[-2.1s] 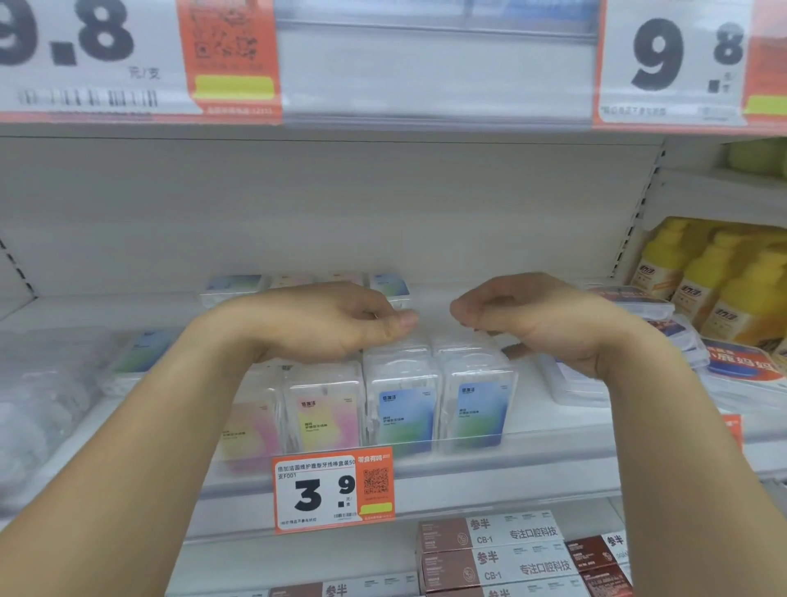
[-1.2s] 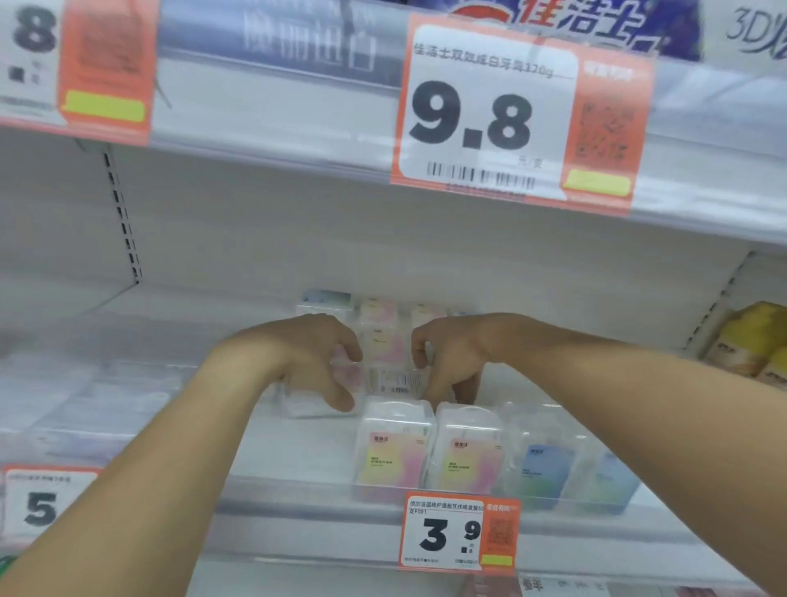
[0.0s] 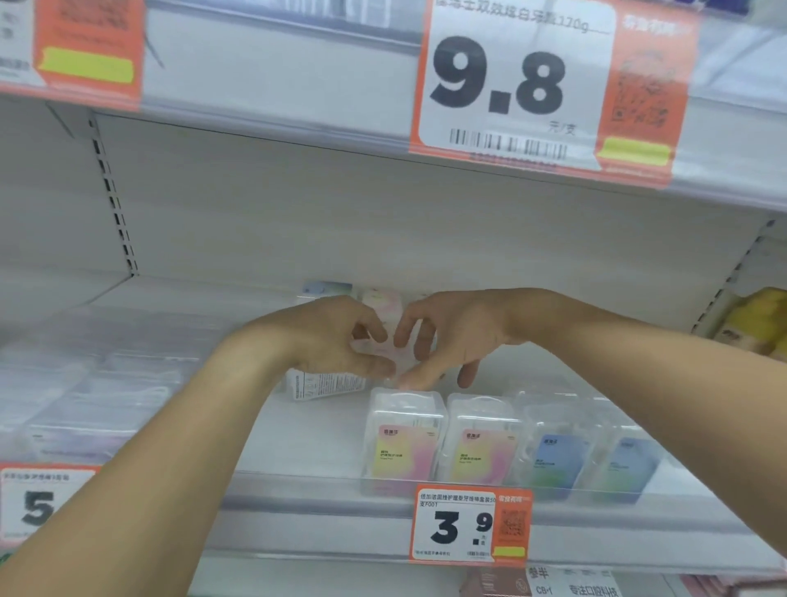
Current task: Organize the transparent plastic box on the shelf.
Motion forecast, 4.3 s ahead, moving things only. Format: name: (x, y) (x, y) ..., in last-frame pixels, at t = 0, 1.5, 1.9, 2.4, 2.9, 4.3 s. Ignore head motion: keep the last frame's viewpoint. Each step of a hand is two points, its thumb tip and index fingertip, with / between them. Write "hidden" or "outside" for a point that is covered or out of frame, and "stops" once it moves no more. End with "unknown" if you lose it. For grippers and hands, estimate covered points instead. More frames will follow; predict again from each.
clear floss box with pink label: (327, 382) (411, 286) (395, 295) (383, 329) (378, 368) (404, 377)
clear floss box with pink label: (389, 358) (474, 256) (477, 249) (470, 300) (448, 374) (476, 382)
left hand: (398, 366)/(388, 337) (440, 289)/(438, 281) (402, 234)/(406, 284) (404, 296)/(374, 322) (406, 330)/(379, 342) (430, 358)/(419, 397)
right hand: (398, 390)/(393, 350) (466, 249)/(481, 239) (479, 253)/(498, 230) (473, 290)/(477, 249) (440, 357)/(428, 353) (452, 363)/(470, 397)

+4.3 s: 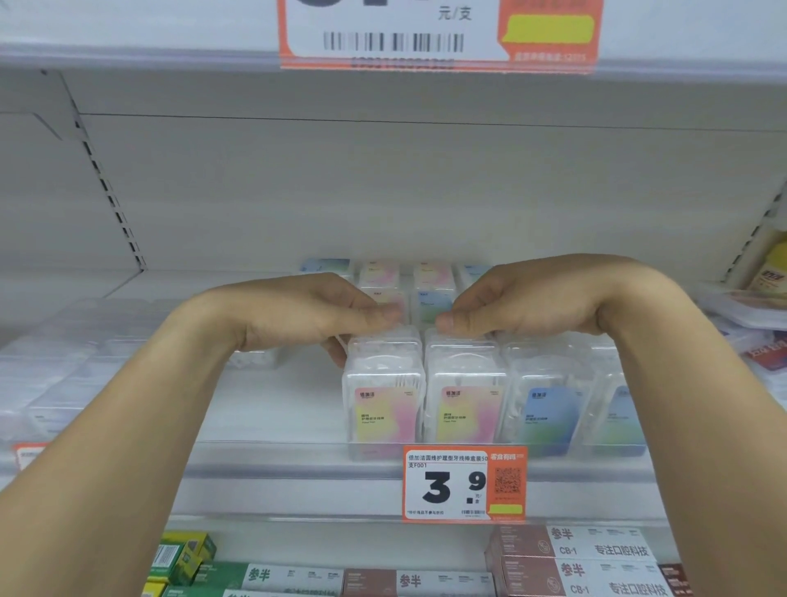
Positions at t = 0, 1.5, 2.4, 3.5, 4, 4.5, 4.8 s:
clear floss box with blue label: (253, 357) (291, 256) (407, 203) (514, 298) (531, 327) stops
clear floss box with blue label: (434, 306) (424, 284) (571, 209) (601, 313) (602, 332) stops
left hand: (403, 317)/(401, 360) (295, 289)/(294, 220) (393, 191)/(400, 187) (511, 309)/(513, 274) (553, 314)/(538, 313) (556, 314)/(538, 319) (561, 308)/(531, 313)
right hand: (430, 322)/(455, 356) (427, 297)/(437, 278) (544, 218)/(570, 202) (601, 296)/(595, 277) (583, 306)/(570, 320) (576, 302)/(566, 321) (585, 278)/(568, 317)

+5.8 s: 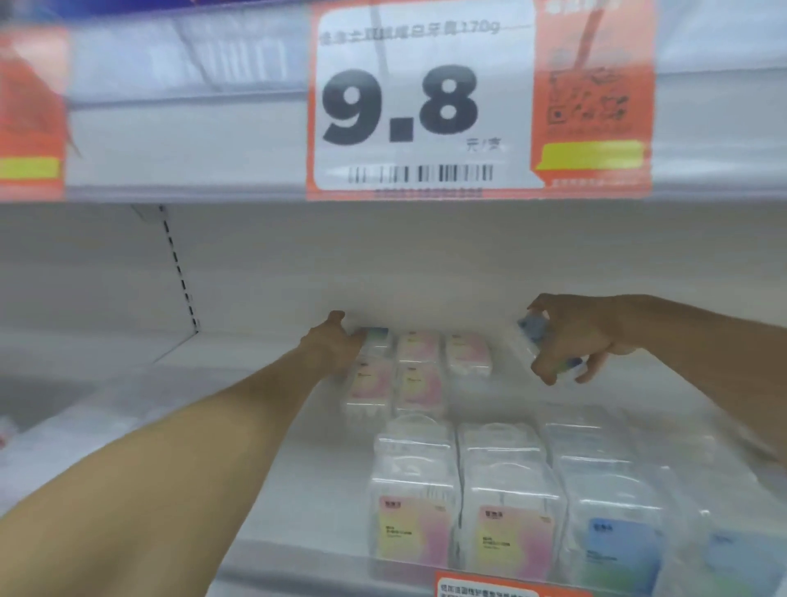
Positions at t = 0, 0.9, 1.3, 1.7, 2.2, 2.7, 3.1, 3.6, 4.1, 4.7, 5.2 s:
clear floss box with blue label: (374, 338) (515, 311) (563, 377) (561, 398) (564, 403) (565, 396) stops
clear floss box with blue label: (545, 342) (659, 285) (642, 357) (632, 399) (638, 406) (642, 400) stops
clear floss box with pink label: (369, 384) (369, 384) (369, 384) (369, 384) (369, 384) (369, 384) (369, 384) (380, 380) (363, 375) (421, 371) (418, 411)
clear floss box with pink label: (419, 386) (419, 386) (419, 386) (419, 386) (419, 386) (419, 386) (419, 386) (421, 384) (430, 385) (495, 356) (502, 418)
left hand: (364, 327)/(340, 314) (508, 286)/(494, 260) (568, 383)/(566, 342) (583, 376)/(566, 399) (588, 387)/(568, 410) (598, 367)/(551, 375) (393, 359)/(376, 339) (401, 390)/(377, 343) (380, 377)/(352, 326) (431, 351)/(433, 319) (450, 382)/(427, 423)
right hand: (548, 387)/(525, 336) (699, 275)/(662, 272) (686, 328)/(675, 315) (655, 376)/(618, 396) (634, 395)/(634, 412) (645, 373)/(613, 394) (537, 298)/(537, 290) (398, 406)/(420, 364) (421, 401)/(432, 365) (487, 334)/(494, 308) (469, 395)/(485, 410)

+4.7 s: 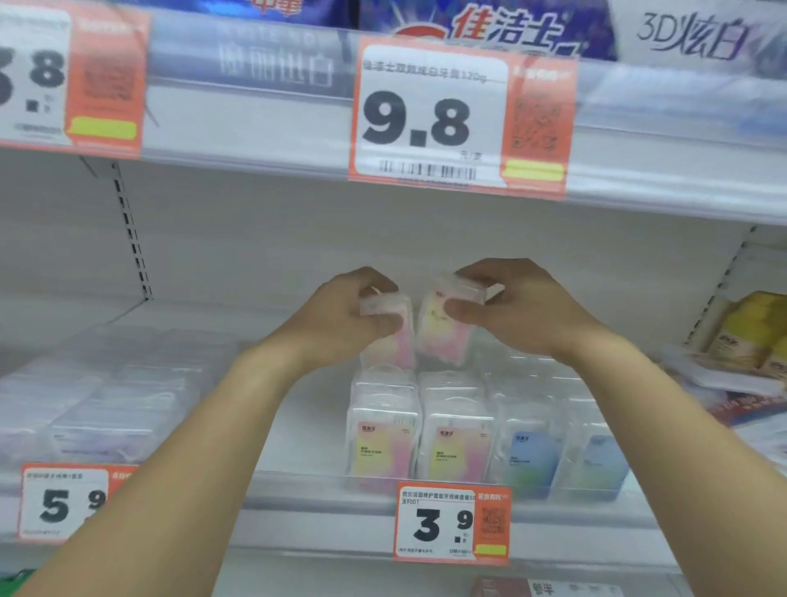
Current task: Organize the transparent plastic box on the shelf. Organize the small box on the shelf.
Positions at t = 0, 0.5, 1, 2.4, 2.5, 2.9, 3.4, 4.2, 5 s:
clear floss box with pink label: (387, 332) (387, 363) (385, 368) (384, 366) (384, 366) (384, 366) (384, 366) hidden hidden
clear floss box with pink label: (449, 320) (454, 367) (449, 373) (447, 366) (447, 366) (447, 366) (447, 366) hidden hidden
clear floss box with pink label: (378, 317) (378, 317) (378, 317) (373, 302) (381, 313) (381, 345) (385, 354) hidden hidden
clear floss box with pink label: (422, 323) (422, 323) (422, 323) (434, 309) (431, 317) (442, 343) (444, 355) hidden hidden
left hand: (398, 314)/(400, 289) (413, 340)/(395, 370) (422, 347)/(410, 372) (381, 316)/(359, 287) (385, 324)/(365, 302) (383, 338)/(382, 335) (401, 344)/(401, 354) (492, 367)/(466, 342) (783, 409)/(735, 377)
right hand: (445, 301)/(450, 281) (431, 347)/(440, 361) (430, 345)/(442, 372) (412, 292)/(441, 296) (417, 310)/(436, 306) (424, 342)/(427, 331) (431, 299)/(438, 329) (547, 352)/(540, 328) outside

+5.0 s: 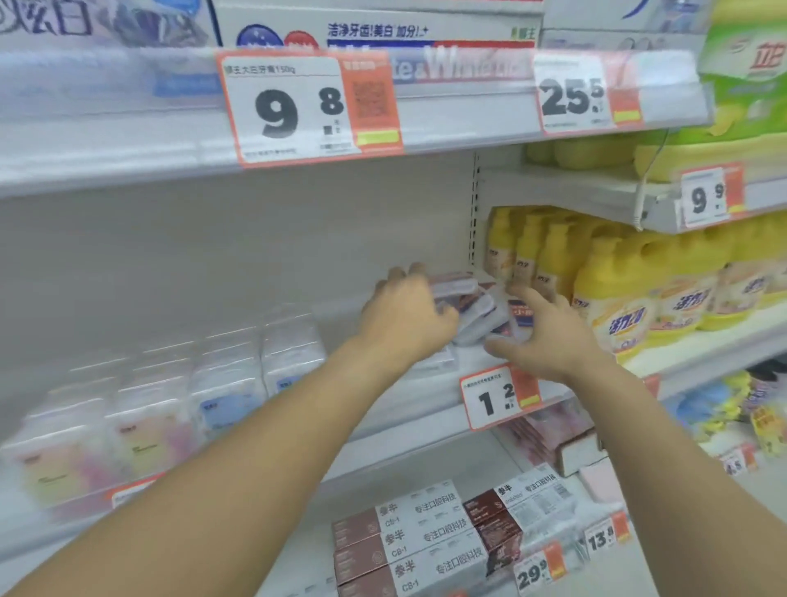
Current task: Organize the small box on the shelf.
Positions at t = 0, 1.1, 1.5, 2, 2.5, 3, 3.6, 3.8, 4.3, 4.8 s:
small red and blue floss box: hidden (408, 311) (412, 321) (419, 323) (430, 352) (430, 351) (442, 353) (441, 354) (439, 362) (445, 361)
small red and blue floss box: hidden (490, 298) (493, 300) (487, 307) (485, 326) (494, 302) (485, 312) (485, 314) (504, 332) (499, 329)
left hand: (447, 305)/(426, 289) (437, 326)/(408, 316) (379, 293)/(412, 315) (425, 327)/(401, 304) (430, 329)/(399, 306) (457, 351)/(404, 333) (481, 374)/(423, 352) (474, 367)/(426, 344) (433, 353)/(410, 337) (457, 356)/(427, 335)
right hand: (486, 347)/(502, 295) (474, 334)/(482, 281) (475, 339)/(486, 277) (469, 342)/(489, 298) (473, 360)/(481, 301) (471, 315)/(502, 289) (477, 334)/(481, 288) (471, 319)/(479, 291) (509, 347)/(504, 308) (490, 333)/(502, 307)

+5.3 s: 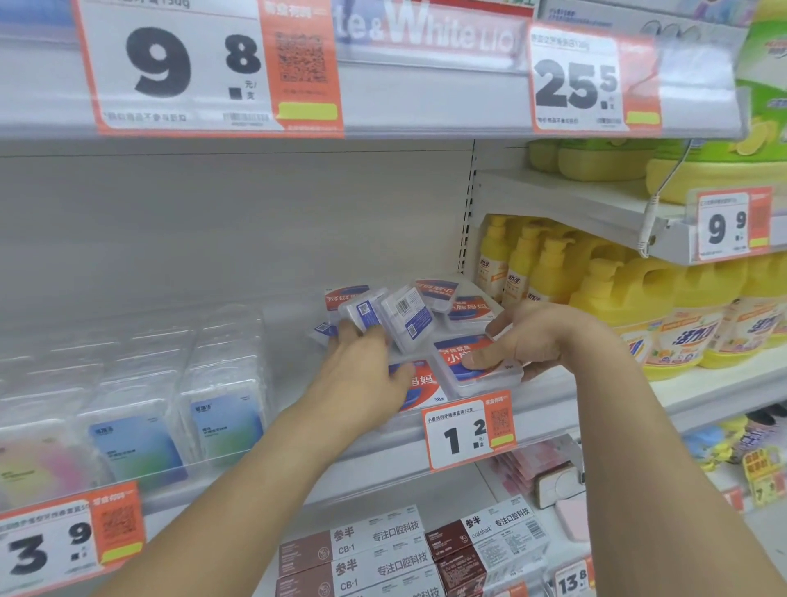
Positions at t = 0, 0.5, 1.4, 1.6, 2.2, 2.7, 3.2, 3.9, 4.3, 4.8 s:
small red and blue floss box: (365, 314) (361, 328) (366, 318) (365, 316) (349, 294) (384, 336) (393, 330) (383, 340) (382, 339) (385, 347)
small red and blue floss box: (407, 318) (415, 308) (400, 331) (392, 336) (378, 318) (447, 311) (446, 312) (457, 312) (440, 323) (439, 329)
left hand: (407, 361)/(387, 335) (403, 332)/(378, 296) (358, 359)/(374, 292) (376, 343)/(374, 306) (369, 292)/(354, 303) (381, 358)/(377, 319) (440, 350)/(405, 322) (393, 338)/(372, 322) (409, 332)/(407, 303) (421, 337)/(412, 316)
right hand: (459, 359)/(482, 338) (415, 300)/(430, 279) (381, 355)/(394, 328) (397, 334)/(408, 310) (392, 318)/(403, 284) (457, 316)/(463, 290) (455, 319)/(472, 309) (475, 308)/(484, 296) (463, 323)/(462, 319) (468, 330)/(469, 327)

